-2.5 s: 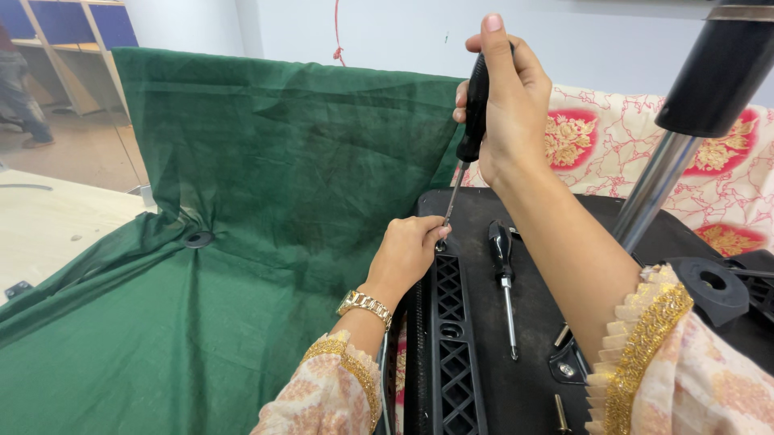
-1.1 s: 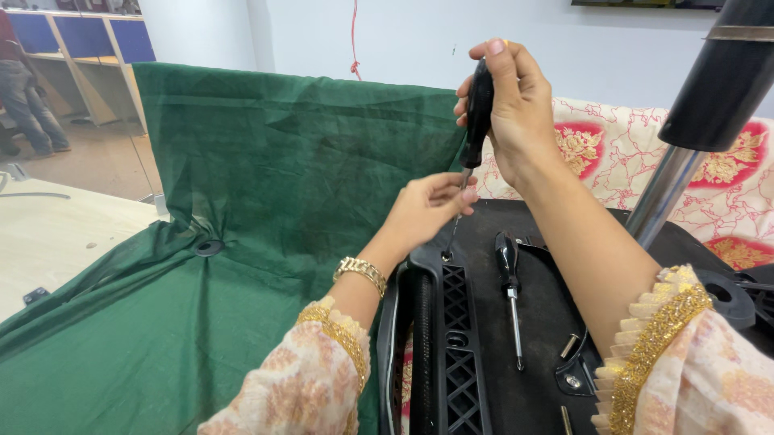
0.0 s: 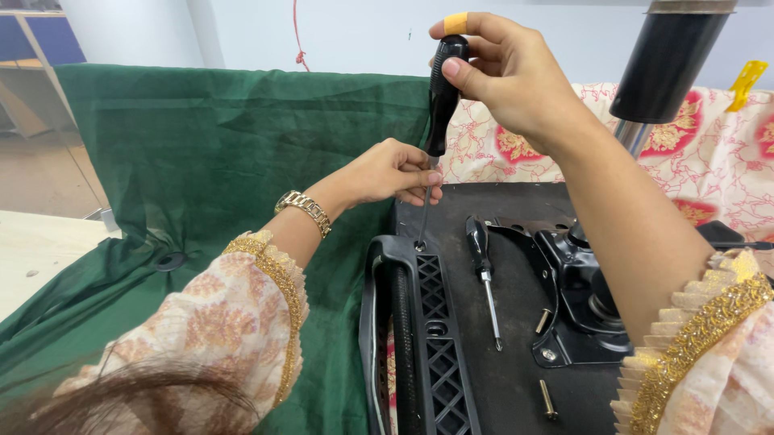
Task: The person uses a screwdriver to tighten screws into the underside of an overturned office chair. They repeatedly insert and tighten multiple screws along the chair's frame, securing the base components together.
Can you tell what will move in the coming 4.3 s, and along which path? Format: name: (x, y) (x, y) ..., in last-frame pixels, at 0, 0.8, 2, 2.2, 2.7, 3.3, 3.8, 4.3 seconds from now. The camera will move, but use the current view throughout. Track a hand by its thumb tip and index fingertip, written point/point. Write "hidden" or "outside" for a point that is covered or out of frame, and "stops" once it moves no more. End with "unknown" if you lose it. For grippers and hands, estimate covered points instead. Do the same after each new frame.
right hand: (443, 67)/(434, 33) (437, 54)/(437, 31) (440, 66)/(462, 38) (440, 68)/(464, 40) (439, 68)/(465, 56) (450, 72)/(445, 44) (437, 70)/(464, 40) (438, 55)/(467, 45)

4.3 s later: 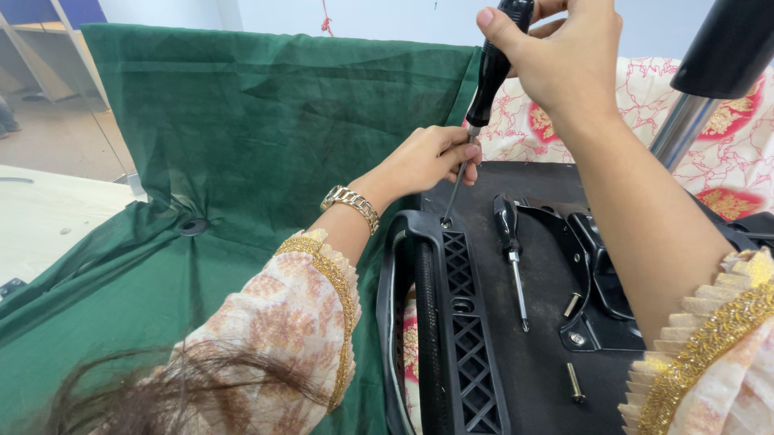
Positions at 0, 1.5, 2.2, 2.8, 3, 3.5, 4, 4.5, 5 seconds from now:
left hand: (474, 147)/(472, 163) (475, 152)/(468, 171) (477, 154)/(468, 173) (475, 157)/(466, 175) (476, 159)/(468, 175) (489, 74)/(499, 72) (491, 84)/(495, 81) (501, 91)/(488, 100) (504, 102)/(482, 111)
right hand: (487, 16)/(520, 6) (498, 18)/outside (499, 4)/outside (499, 4)/outside (489, 10)/outside (485, 11)/outside (483, 10)/outside (493, 4)/outside (486, 15)/outside

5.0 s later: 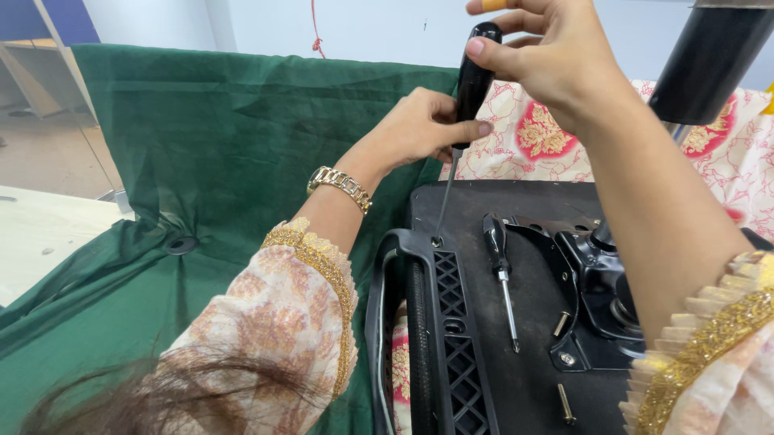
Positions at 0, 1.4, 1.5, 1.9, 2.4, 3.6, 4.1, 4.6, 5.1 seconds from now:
long black-handled screwdriver: (462, 134) (459, 135) (459, 134) (465, 134) (471, 139) (486, 270) stops
shorter black-handled Phillips screwdriver: (501, 267) (501, 267) (501, 267) (501, 267) (501, 267) (503, 195) (469, 175) (457, 168) (459, 169)
left hand: (488, 128)/(468, 135) (491, 152)/(454, 161) (484, 151)/(459, 160) (472, 164)/(464, 171) (475, 181)/(458, 187) (500, 180)/(495, 184) (435, 226)/(423, 257) (436, 208)/(427, 192) (450, 210)/(451, 212)
right hand: (468, 49)/(474, 6) (473, 49)/(472, 21) (480, 41)/(469, 15) (483, 45)/(475, 13) (499, 59)/(484, 21) (515, 153)/(506, 171) (465, 148)/(493, 139) (451, 150)/(470, 124) (457, 112)/(470, 88)

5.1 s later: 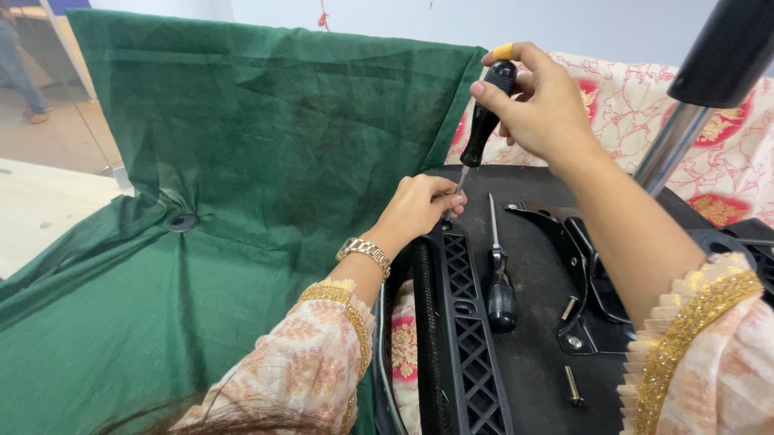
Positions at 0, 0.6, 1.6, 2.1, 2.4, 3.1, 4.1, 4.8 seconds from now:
long black-handled screwdriver: (497, 263) (497, 263) (497, 263) (497, 263) (498, 257) (524, 151) (508, 150) (473, 120)
shorter black-handled Phillips screwdriver: (473, 155) (466, 153) (518, 252) (510, 255) (499, 259) stops
left hand: (459, 199)/(460, 200) (458, 199)/(456, 200) (435, 235)/(411, 258) (441, 231)/(442, 250) (442, 232)/(437, 248) (434, 228)/(438, 255) (463, 228)/(455, 211) (454, 211)/(441, 210)
right hand: (477, 92)/(492, 65) (479, 81)/(474, 53) (522, 270)/(508, 246) (526, 335)/(483, 313) (528, 311)/(491, 291) (565, 96)/(601, 79) (532, 110)/(576, 73) (492, 44)/(513, 44)

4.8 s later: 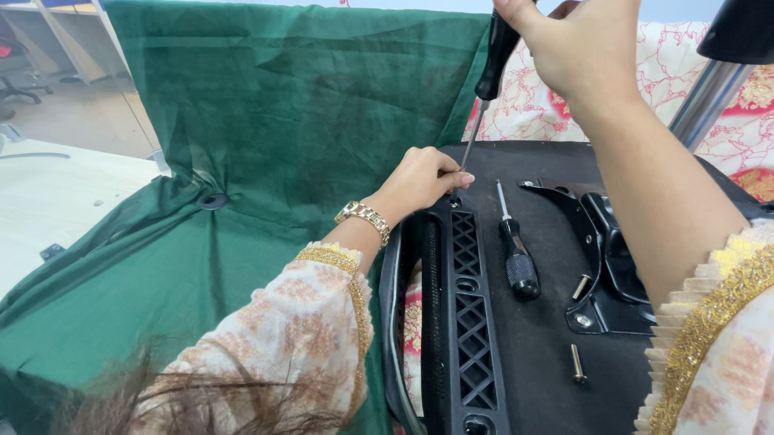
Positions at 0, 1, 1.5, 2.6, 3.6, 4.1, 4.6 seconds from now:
long black-handled screwdriver: (489, 85) (487, 81) (478, 83) (504, 78) (490, 80) (492, 79) (500, 82)
left hand: (470, 179)/(458, 179) (471, 175)/(464, 183) (473, 175)/(460, 182) (474, 168)/(462, 179) (480, 147)/(474, 152) (481, 150)/(470, 153) (486, 152)/(475, 155)
right hand: outside (489, 10)/outside outside unknown

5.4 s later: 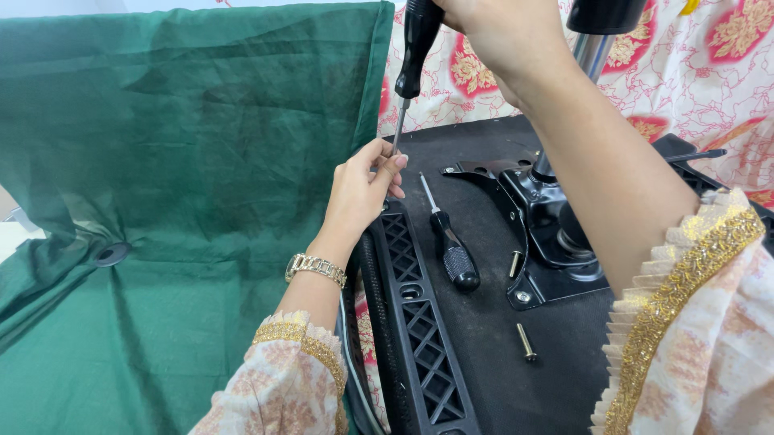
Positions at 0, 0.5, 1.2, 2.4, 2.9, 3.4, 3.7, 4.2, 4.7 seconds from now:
long black-handled screwdriver: (409, 82) (401, 82) (403, 82) (412, 81) (419, 80) (416, 94) (412, 87) (410, 85) (393, 88)
left hand: (406, 156)/(400, 163) (405, 157)/(399, 163) (405, 163)/(399, 168) (407, 167)/(402, 169) (404, 171)/(400, 171) (390, 176)/(392, 171) stops
right hand: outside/(444, 6) outside outside outside outside (429, 28)/outside (418, 17)/outside (383, 11)/outside (360, 4)/outside

